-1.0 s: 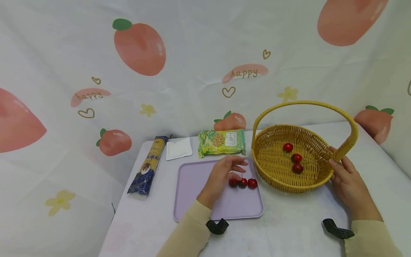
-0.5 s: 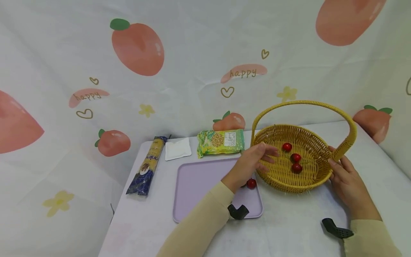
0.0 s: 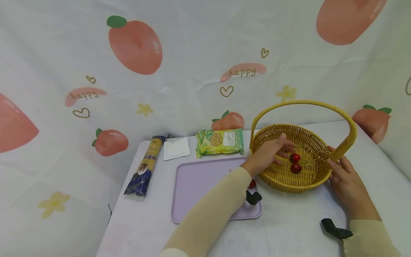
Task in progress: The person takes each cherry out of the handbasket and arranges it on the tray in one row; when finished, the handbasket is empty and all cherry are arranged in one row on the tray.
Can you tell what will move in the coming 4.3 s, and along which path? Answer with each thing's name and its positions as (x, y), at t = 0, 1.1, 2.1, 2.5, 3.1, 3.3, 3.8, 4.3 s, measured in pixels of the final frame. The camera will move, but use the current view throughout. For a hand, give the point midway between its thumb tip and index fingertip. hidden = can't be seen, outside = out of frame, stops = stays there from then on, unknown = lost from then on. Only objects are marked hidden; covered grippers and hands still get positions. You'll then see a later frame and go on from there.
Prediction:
red cherry: (295, 168) (299, 175) (297, 171) (299, 167) (293, 156) (283, 156) (250, 161) (227, 165)
left hand: (291, 141) (303, 177) (304, 176) (306, 172) (299, 159) (288, 159) (254, 163) (229, 166)

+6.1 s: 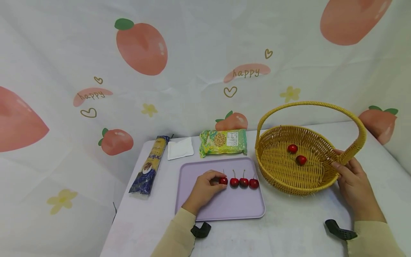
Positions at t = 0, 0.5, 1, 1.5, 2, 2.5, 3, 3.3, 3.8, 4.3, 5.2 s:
left hand: (225, 183) (226, 183) (227, 183) (227, 183) (223, 176) (217, 169) (230, 169) (250, 164) (281, 152) (297, 140) (310, 154)

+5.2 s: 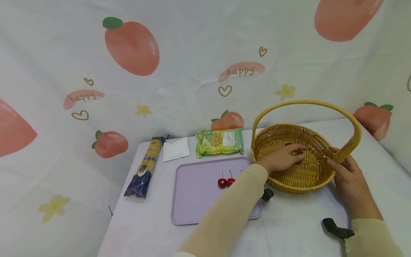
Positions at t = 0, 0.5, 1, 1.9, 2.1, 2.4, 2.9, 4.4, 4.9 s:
red cherry: (298, 162) (298, 164) (297, 165) (296, 150) (296, 154) (293, 158) (274, 167) (204, 177) (211, 183)
left hand: (306, 152) (301, 168) (301, 170) (302, 151) (301, 155) (298, 158) (279, 168) (205, 178) (211, 183)

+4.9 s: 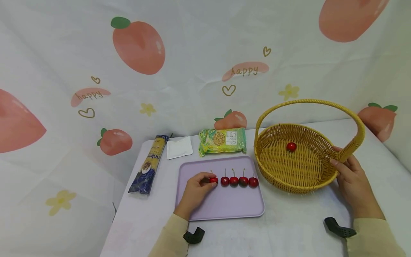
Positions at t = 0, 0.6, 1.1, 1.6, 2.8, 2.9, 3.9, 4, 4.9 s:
left hand: (214, 181) (216, 181) (216, 181) (216, 181) (214, 179) (214, 178) (230, 163) (233, 162) (268, 143)

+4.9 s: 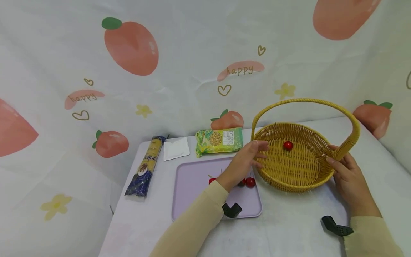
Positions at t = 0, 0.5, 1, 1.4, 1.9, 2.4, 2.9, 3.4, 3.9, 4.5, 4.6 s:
red cherry: (288, 146) (288, 146) (288, 146) (288, 146) (290, 153) (291, 153) (294, 145) (295, 147) (287, 147) (248, 164) (241, 165)
left hand: (264, 143) (283, 134) (295, 132) (295, 132) (294, 156) (295, 156) (298, 147) (301, 148) (292, 148) (253, 166) (246, 167)

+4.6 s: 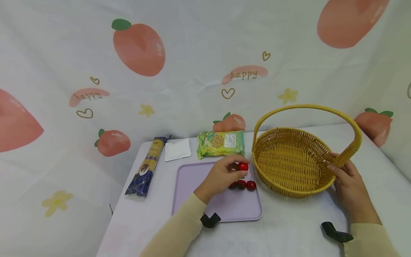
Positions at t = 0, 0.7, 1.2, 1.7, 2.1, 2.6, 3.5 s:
red cherry: (243, 167) (207, 172) (200, 180) (204, 184) (204, 185) (205, 185) hidden
left hand: (247, 169) (209, 173) (201, 180) (204, 185) stops

